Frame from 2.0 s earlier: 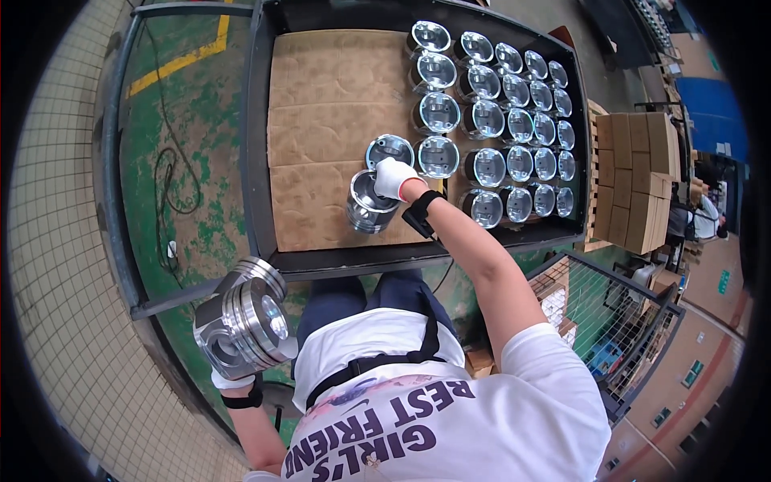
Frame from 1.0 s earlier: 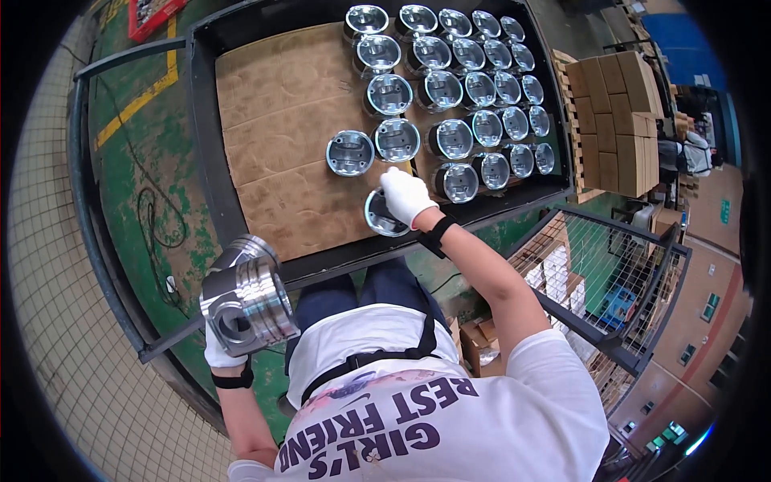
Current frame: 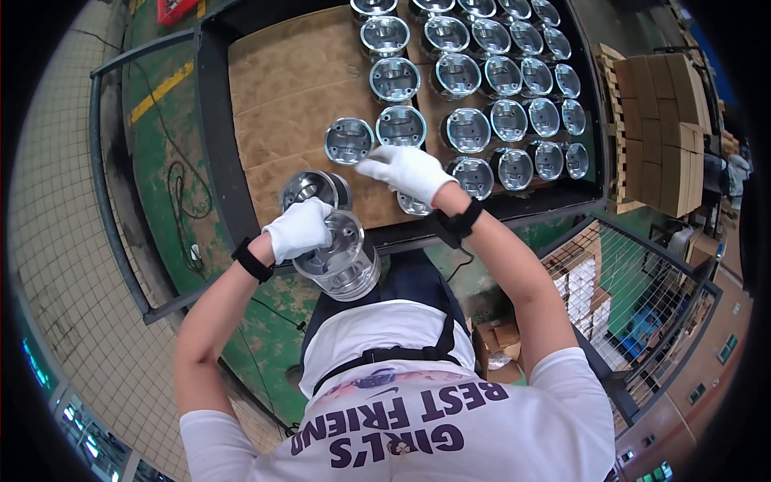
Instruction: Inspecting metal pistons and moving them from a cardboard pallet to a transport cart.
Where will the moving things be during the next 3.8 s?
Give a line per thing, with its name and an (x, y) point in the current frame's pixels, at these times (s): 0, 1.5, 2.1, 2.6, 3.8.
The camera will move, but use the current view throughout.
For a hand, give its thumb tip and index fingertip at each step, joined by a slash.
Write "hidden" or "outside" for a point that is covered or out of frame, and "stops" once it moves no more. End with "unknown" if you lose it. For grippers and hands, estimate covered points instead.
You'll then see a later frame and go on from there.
shiny metal piston: (313, 194) (367, 204) stops
shiny metal piston: (337, 255) (279, 286) (273, 276) (264, 245) (282, 169)
left hand: (326, 237)/(330, 229) (258, 288)/(257, 273) (252, 277)/(250, 264) (243, 247)/(242, 234) (265, 160)/(263, 154)
right hand: (365, 171)/(377, 164) (383, 188)/(382, 187) (358, 161)/(365, 156) (358, 162)/(362, 155) (398, 188)/(403, 174)

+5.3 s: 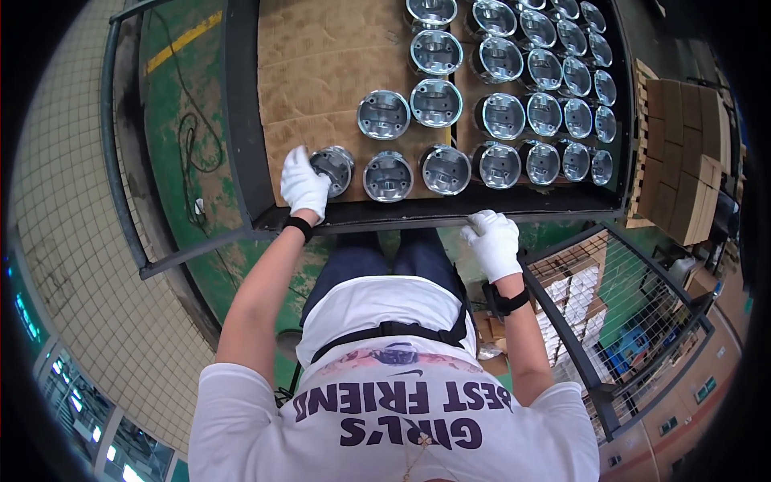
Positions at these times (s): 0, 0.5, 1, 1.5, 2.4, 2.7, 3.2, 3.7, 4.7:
shiny metal piston: (329, 171) (326, 176) (328, 184) (327, 181) (332, 187) stops
left hand: (316, 175)/(301, 153) (330, 159)/(331, 157) (327, 172)/(330, 170) (328, 169)/(328, 167) (323, 213)/(328, 207) (410, 241)/(414, 234) (504, 214)/(503, 206) (593, 217)/(589, 211) (677, 177)/(669, 173)
right hand: (467, 232)/(474, 220) (490, 247)/(497, 237) (511, 239)/(516, 229) (494, 264)/(500, 256) (485, 278)/(491, 275) (516, 266)/(519, 259) (617, 216)/(616, 209) (671, 213)/(671, 209) (705, 139)/(703, 135)

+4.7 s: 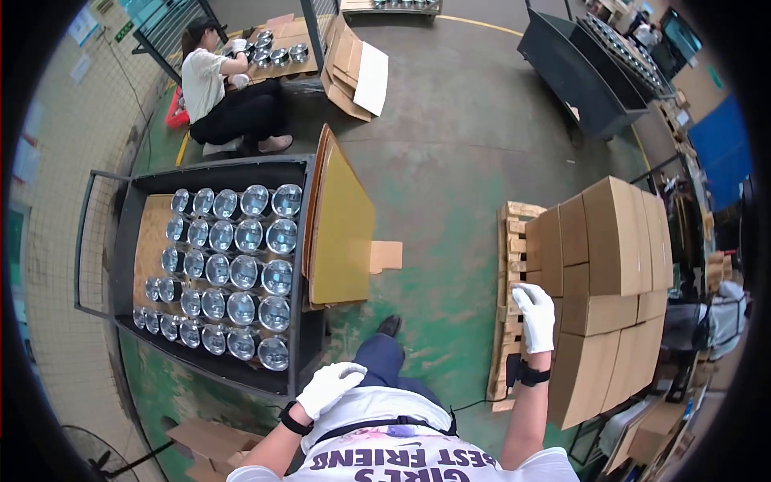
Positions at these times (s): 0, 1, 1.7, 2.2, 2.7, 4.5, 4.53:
shiny metal piston: (279, 57) (279, 57) (279, 57) (279, 57) (279, 57) (281, 75) (282, 75)
left hand: (360, 378)/(363, 372) (396, 109)/(398, 112) (341, 30)/(345, 33) (279, 35)/(281, 39) (264, 62)/(264, 65) (281, 73)/(281, 74) (281, 73)/(281, 74)
right hand: (516, 294)/(516, 289) (441, 52)/(442, 54) (336, 39)/(335, 42) (293, 45)/(294, 50) (284, 57)/(288, 57) (314, 45)/(314, 44) (313, 44)/(314, 42)

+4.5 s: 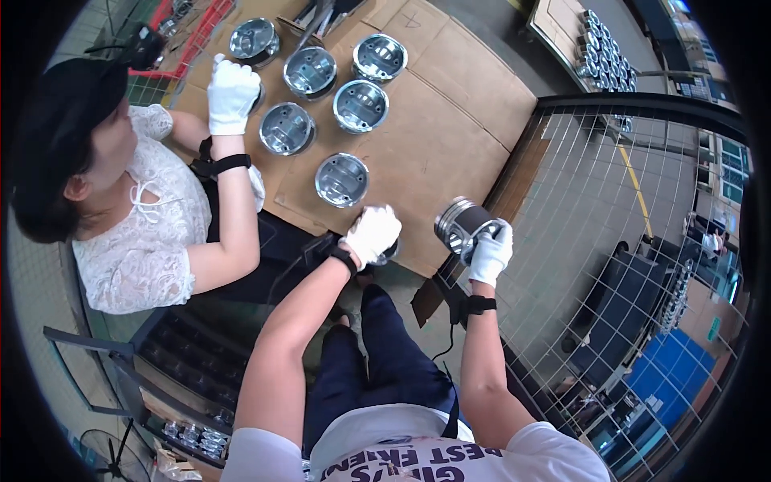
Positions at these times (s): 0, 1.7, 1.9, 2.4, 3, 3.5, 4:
shiny metal piston: (466, 228) (351, 345) (309, 398) (203, 477) (186, 444) (184, 425) (188, 425)
shiny metal piston: (381, 243) (323, 316) (272, 381) (202, 416) (167, 431) (182, 421) (189, 421)
shiny metal piston: (342, 180) outside outside outside outside outside outside
left hand: (382, 228)/(382, 222) (296, 471)/(290, 469) outside outside outside outside outside
right hand: (489, 228)/(493, 220) (348, 317)/(338, 297) (296, 375)/(281, 357) (186, 456)/(188, 456) (176, 427)/(175, 422) (183, 413)/(185, 410) (189, 411)/(191, 409)

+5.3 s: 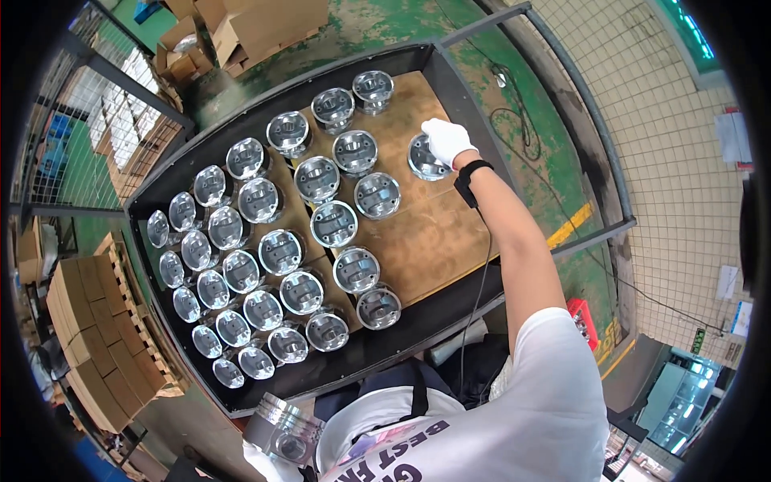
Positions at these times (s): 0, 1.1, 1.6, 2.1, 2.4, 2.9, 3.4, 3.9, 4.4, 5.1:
shiny metal piston: (430, 157) (397, 125) stops
shiny metal piston: (284, 431) (285, 443) (287, 435) (290, 428) (287, 430) (315, 396) (389, 361) (441, 191) (420, 171) (416, 169)
left hand: (256, 434)/(254, 421) (255, 472)/(260, 476) (240, 412)/(235, 421) (271, 444)/(263, 434) (257, 437)/(254, 429) (292, 395)/(282, 386) (353, 347)/(342, 334) (295, 383)/(288, 369) (287, 404)/(283, 394) (282, 404)/(279, 395)
right hand: (427, 133)/(425, 133) (391, 108)/(391, 108) (371, 149)/(373, 154) (382, 149)/(385, 153) (372, 146)/(375, 151) (328, 375)/(328, 337) (390, 333)/(395, 320) (451, 190)/(450, 196) (430, 173)/(431, 179) (425, 170)/(428, 177)

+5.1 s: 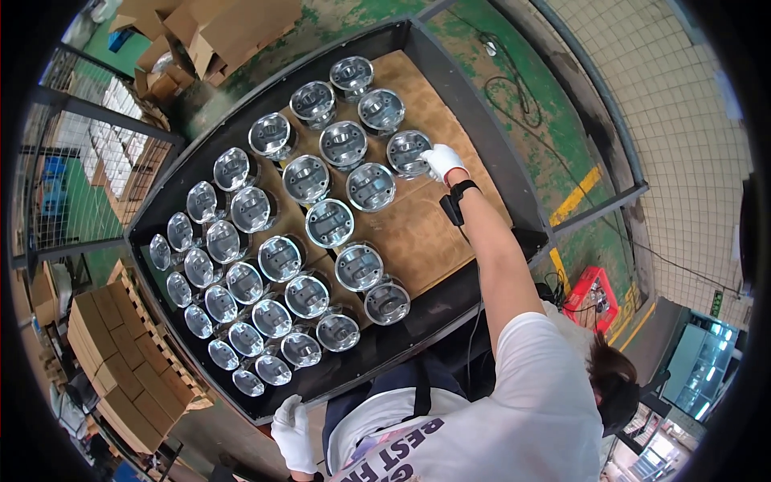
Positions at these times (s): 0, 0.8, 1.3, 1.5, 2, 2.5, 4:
shiny metal piston: (410, 154) (417, 169) stops
shiny metal piston: hidden (504, 439) (504, 439) (504, 439) (504, 439) (498, 421) (465, 450)
left hand: (300, 408)/(296, 399) (299, 428)/(300, 418) (357, 457)/(362, 450) (378, 459)/(385, 452) (457, 461)/(460, 456) (481, 439)/(481, 435) (456, 433)/(459, 429)
right hand: (421, 153)/(426, 160) (430, 386)/(431, 368) (421, 461)/(421, 445) (452, 465)/(449, 453) (495, 441)/(489, 438) (492, 422)/(487, 419) (501, 428)/(497, 429)

